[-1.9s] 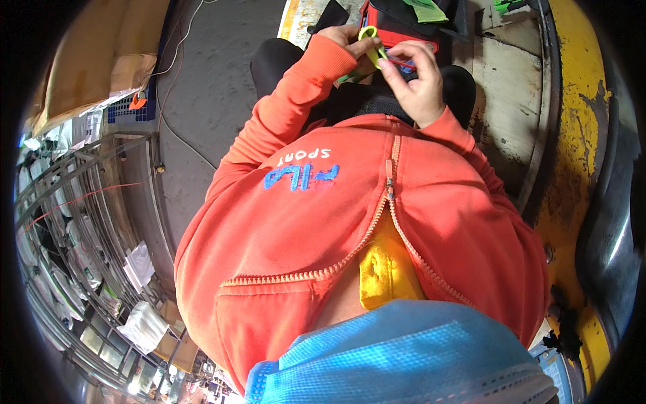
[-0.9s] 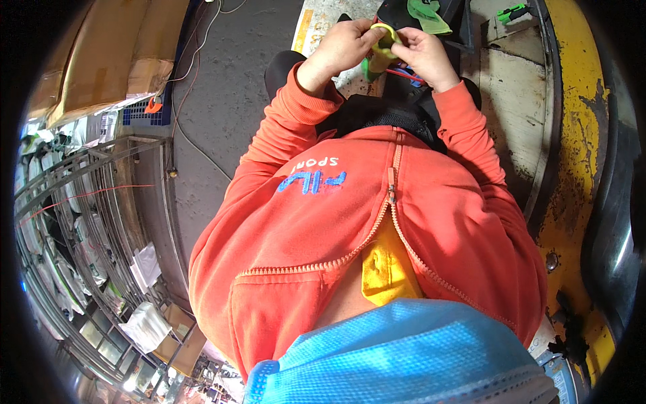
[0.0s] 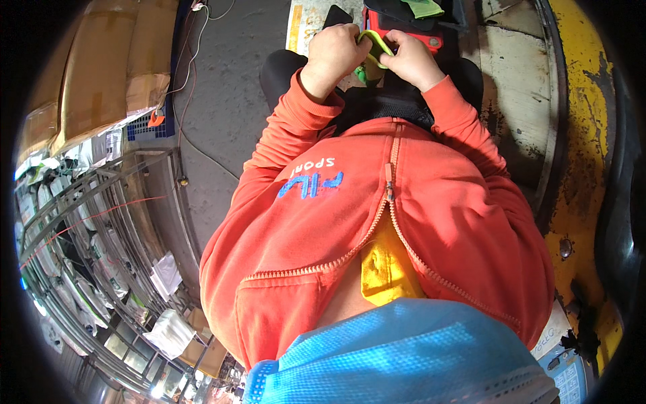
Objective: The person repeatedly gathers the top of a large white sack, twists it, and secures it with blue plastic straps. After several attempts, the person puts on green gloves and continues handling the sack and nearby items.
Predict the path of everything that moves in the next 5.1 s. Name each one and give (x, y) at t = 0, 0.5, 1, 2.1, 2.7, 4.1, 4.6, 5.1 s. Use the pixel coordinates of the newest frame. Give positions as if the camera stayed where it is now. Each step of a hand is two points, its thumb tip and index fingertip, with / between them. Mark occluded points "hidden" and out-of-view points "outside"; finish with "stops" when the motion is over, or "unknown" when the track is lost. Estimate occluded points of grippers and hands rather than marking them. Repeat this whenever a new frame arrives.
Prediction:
green and yellow work glove: (371, 56) (380, 37) (363, 29) outside outside outside (179, 45) (329, 31)
green and yellow work glove: (424, 7) (424, 7) (424, 7) (424, 7) (424, 7) (424, 7) outside (408, 3)
left hand: (369, 40)/(354, 40) (374, 48)/(373, 43) (359, 32)/(365, 36) outside outside outside (122, 68)/(116, 27) (368, 8)/outside
right hand: (379, 54)/(380, 40) (385, 32)/(379, 29) (360, 45)/(363, 51) (371, 9)/(365, 0) (355, 2)/outside outside (427, 13)/(429, 5) outside

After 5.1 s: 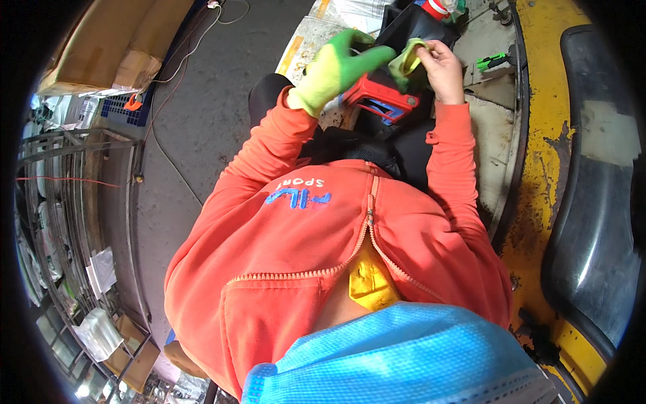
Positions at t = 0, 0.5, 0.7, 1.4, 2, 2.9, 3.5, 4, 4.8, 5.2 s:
green and yellow work glove: (335, 69) (326, 86) (328, 88) (344, 121) (363, 135) (351, 80) (372, 81) (371, 73) (384, 92) (400, 91)
green and yellow work glove: (406, 62) (373, 87) (373, 91) (375, 76) (359, 88) (383, 28) (409, 21) (457, 36) (495, 72) (509, 158)
left hand: (375, 58)/(375, 48) (371, 82)/(359, 75) (368, 88)/(357, 82) (373, 117)/(369, 110) (393, 138)/(399, 124) (394, 76)/(391, 78) (407, 82)/(406, 72) (414, 68)/(403, 61) (426, 115)/(420, 105) (443, 118)/(459, 86)
right hand: (419, 51)/(417, 47) (380, 80)/(382, 73) (381, 81)/(385, 77) (388, 77)/(381, 67) (349, 85)/(329, 67) (392, 6)/outside outside (513, 48)/outside (557, 82)/(535, 8) (579, 213)/(611, 228)

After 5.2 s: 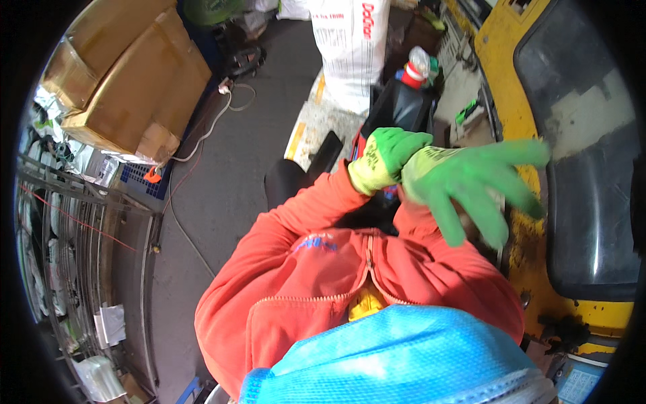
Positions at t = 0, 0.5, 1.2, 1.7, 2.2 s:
green and yellow work glove: (385, 158) (391, 186) (309, 160) (316, 157) (359, 133)
green and yellow work glove: (469, 180) (473, 160) (473, 135) (472, 142) (463, 198)
black smartphone: (325, 155) (325, 155) (334, 144) (335, 138) (332, 136)
green utility knife: (466, 112) (466, 112) (466, 112) (463, 127) (459, 180)
left hand: (423, 172)/(428, 141) (423, 192)/(434, 177) (315, 139)/(323, 143) (324, 136)/(332, 141) (380, 133)/(368, 128)
right hand: (534, 189)/(557, 176) (530, 160)/(529, 123) (470, 124)/(475, 120) (461, 134)/(463, 131) (460, 181)/(466, 178)

